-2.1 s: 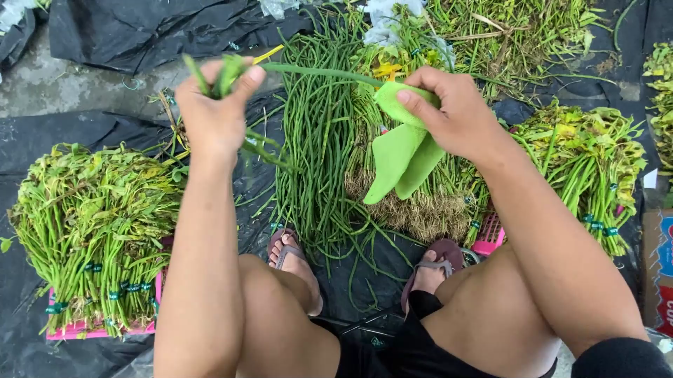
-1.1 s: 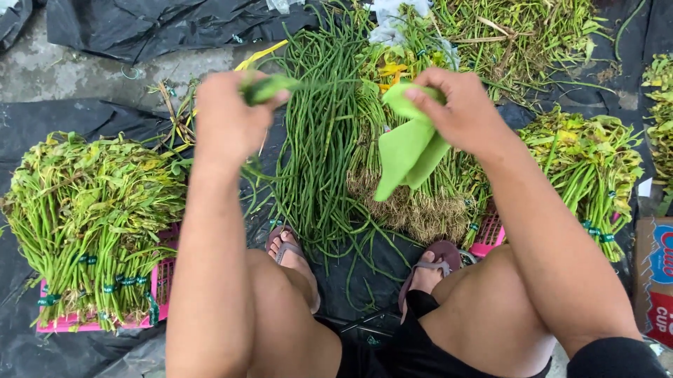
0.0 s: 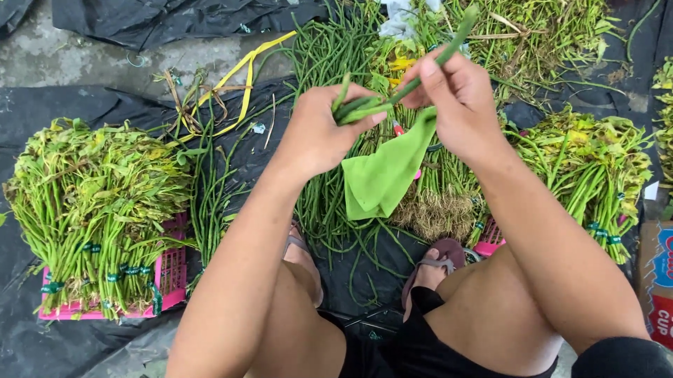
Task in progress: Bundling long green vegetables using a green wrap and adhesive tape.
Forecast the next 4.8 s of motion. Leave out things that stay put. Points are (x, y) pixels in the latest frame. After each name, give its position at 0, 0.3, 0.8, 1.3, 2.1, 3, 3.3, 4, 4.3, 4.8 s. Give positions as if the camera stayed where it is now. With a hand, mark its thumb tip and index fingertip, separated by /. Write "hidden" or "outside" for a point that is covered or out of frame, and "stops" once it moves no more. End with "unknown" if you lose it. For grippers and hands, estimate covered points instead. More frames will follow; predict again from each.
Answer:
bunch of long green beans: (352, 109) (335, 73) (285, 91) (327, 73) (392, 105) (385, 94) (386, 93) (382, 91) (385, 89) (380, 96)
left hand: (386, 117)/(384, 112) (359, 85)/(354, 96) (269, 40)/(284, 35) (343, 62)/(355, 50) (398, 86)/(416, 88) (398, 90)/(414, 92) (398, 93)/(417, 86) (405, 100)/(391, 115) (391, 110)/(399, 112) (404, 104)/(420, 89)
right hand: (422, 63)/(407, 81) (434, 58)/(414, 80) (639, 74)/(587, 61) (438, 61)/(407, 80) (419, 62)/(416, 69) (398, 77)/(402, 77) (401, 75)/(405, 82) (397, 78)/(389, 89) (403, 75)/(394, 79) (389, 88)/(381, 78)

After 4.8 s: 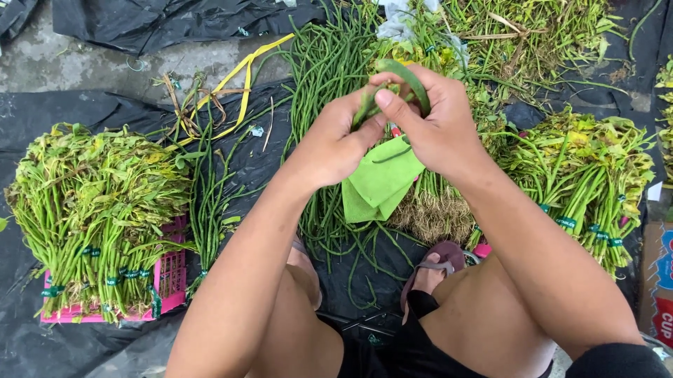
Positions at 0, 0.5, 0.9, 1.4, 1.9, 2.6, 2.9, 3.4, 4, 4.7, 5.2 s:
bunch of long green beans: (370, 103) (371, 107) (360, 104) (370, 107) (380, 111) (375, 98) (353, 96) (350, 90) (343, 79) (272, 118) (266, 74)
left hand: (393, 111)/(411, 95) (374, 130)/(389, 125) (389, 117)/(351, 128) (363, 134)/(385, 129) (380, 130)/(369, 102) (391, 98)/(389, 112) (367, 78)/(361, 101) (359, 77)/(372, 86) (343, 68)/(370, 91) (229, 43)/(259, 58) (278, 50)/(294, 66)
right hand: (378, 94)/(371, 84) (365, 116)/(367, 81) (407, 76)/(385, 63) (360, 121)/(359, 88) (371, 105)/(376, 108) (421, 73)/(411, 59) (404, 107)/(389, 99) (370, 106)/(368, 101) (354, 122)/(378, 98) (333, 243)/(317, 193) (388, 186)/(384, 171)

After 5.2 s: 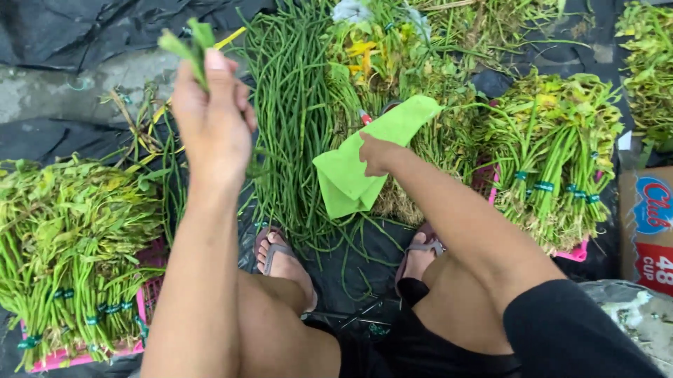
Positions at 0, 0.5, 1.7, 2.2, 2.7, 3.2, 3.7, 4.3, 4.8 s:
bunch of long green beans: (208, 82) (224, 69) (275, 86) (285, 86) (318, 77) (262, 107) (275, 110) (288, 121) (275, 106)
light green cloth: (366, 160) (359, 157) (344, 96) stops
roll of green printed tape: (390, 107) (390, 107) (390, 107) (396, 109) (382, 104) (358, 90) (371, 95) (372, 110) (350, 113)
left hand: (216, 54)/(239, 69) (236, 56)/(255, 77) (302, 78)/(300, 68) (317, 83)/(304, 74) (353, 84)/(338, 78) (306, 99)/(302, 86) (330, 108)/(314, 108) (336, 135)/(322, 144) (319, 113)/(311, 116)
right hand: (367, 175)/(361, 159) (363, 152)/(357, 140) (379, 137)/(390, 137) (383, 139)/(384, 142) (406, 96)/(407, 91) (384, 77)/(378, 69) (395, 83)/(382, 71) (389, 91)/(376, 82) (368, 106)/(349, 93)

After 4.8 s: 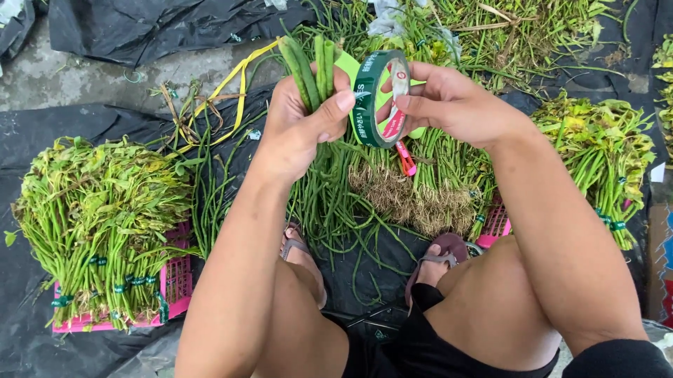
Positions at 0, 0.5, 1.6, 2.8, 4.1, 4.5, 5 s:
bunch of long green beans: (314, 92) (322, 88) (324, 68) (317, 85) (254, 91) (319, 99) (313, 92)
roll of green printed tape: (381, 99) (398, 70) (400, 62) (413, 51) (485, 34) (447, 52) (444, 55)
left hand: (352, 101)/(344, 105) (359, 89)/(348, 101) (357, 76)/(360, 74) (352, 73)/(341, 77) (300, 66)/(283, 52) (368, 91)/(365, 86) (366, 89)/(356, 90)
right hand: (396, 105)/(379, 93) (415, 60)/(410, 50) (413, 63)/(405, 47) (439, 43)/(435, 27) (508, 25)/(498, 5) (464, 39)/(475, 23) (462, 39)/(469, 30)

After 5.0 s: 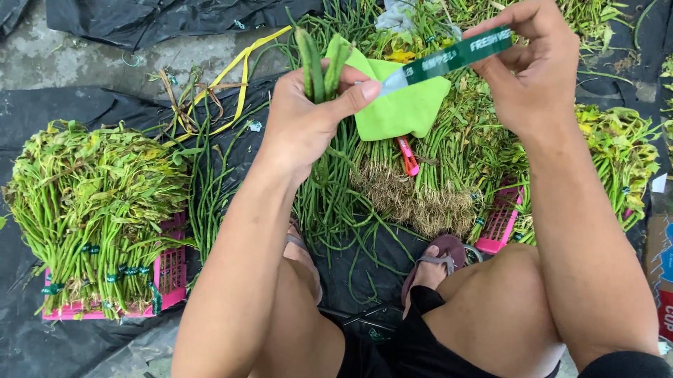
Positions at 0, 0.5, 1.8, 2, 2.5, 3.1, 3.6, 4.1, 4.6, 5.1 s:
bunch of long green beans: (321, 89) (301, 77) (331, 85) (332, 86) (358, 92) (388, 113) (396, 115) (395, 104) (394, 90) (409, 106)
roll of green printed tape: (459, 56) (447, 51) (377, 94) (390, 108) (415, 123) (415, 137) (412, 140) (414, 127) stops
left hand: (376, 88)/(366, 89) (355, 67)/(345, 65) (385, 86)/(359, 80) (375, 66)/(362, 86) (347, 62)/(383, 94) (393, 89)/(390, 130) (396, 96)/(388, 129) (401, 100)/(389, 122) (382, 74)/(383, 91) (404, 95)/(389, 111)
right hand: (479, 41)/(487, 31) (464, 52)/(483, 36) (379, 86)/(373, 93) (400, 72)/(390, 94) (416, 64)/(420, 81) (401, 78)/(426, 81) (405, 78)/(427, 82) (412, 68)/(431, 72) (456, 59)/(446, 57) (412, 66)/(424, 63)

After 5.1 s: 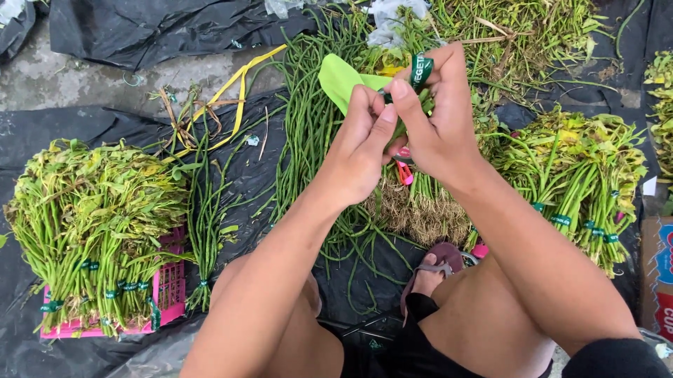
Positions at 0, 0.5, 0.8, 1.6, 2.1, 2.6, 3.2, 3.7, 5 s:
bunch of long green beans: (397, 118) (402, 120) (417, 106) (380, 76) (384, 79) (391, 73) (388, 77) (387, 83) (362, 84)
roll of green printed tape: (404, 142) (409, 107) (419, 100) (394, 149) (402, 153) (411, 158) (416, 157) (370, 122) (365, 112)
left hand: (392, 107)/(380, 123) (415, 133)/(403, 112) (420, 131)/(413, 115) (367, 87)/(394, 80) (371, 97)/(392, 86) (377, 94)/(388, 71) (380, 96)/(391, 72) (367, 88)/(380, 105) (340, 79)/(355, 88)
right hand: (398, 81)/(410, 78) (424, 63)/(430, 62) (453, 46)/(459, 45) (384, 104)/(382, 111) (384, 99)/(391, 114) (392, 90)/(397, 112) (387, 94)/(425, 83) (399, 88)/(403, 57) (377, 117)/(369, 90)

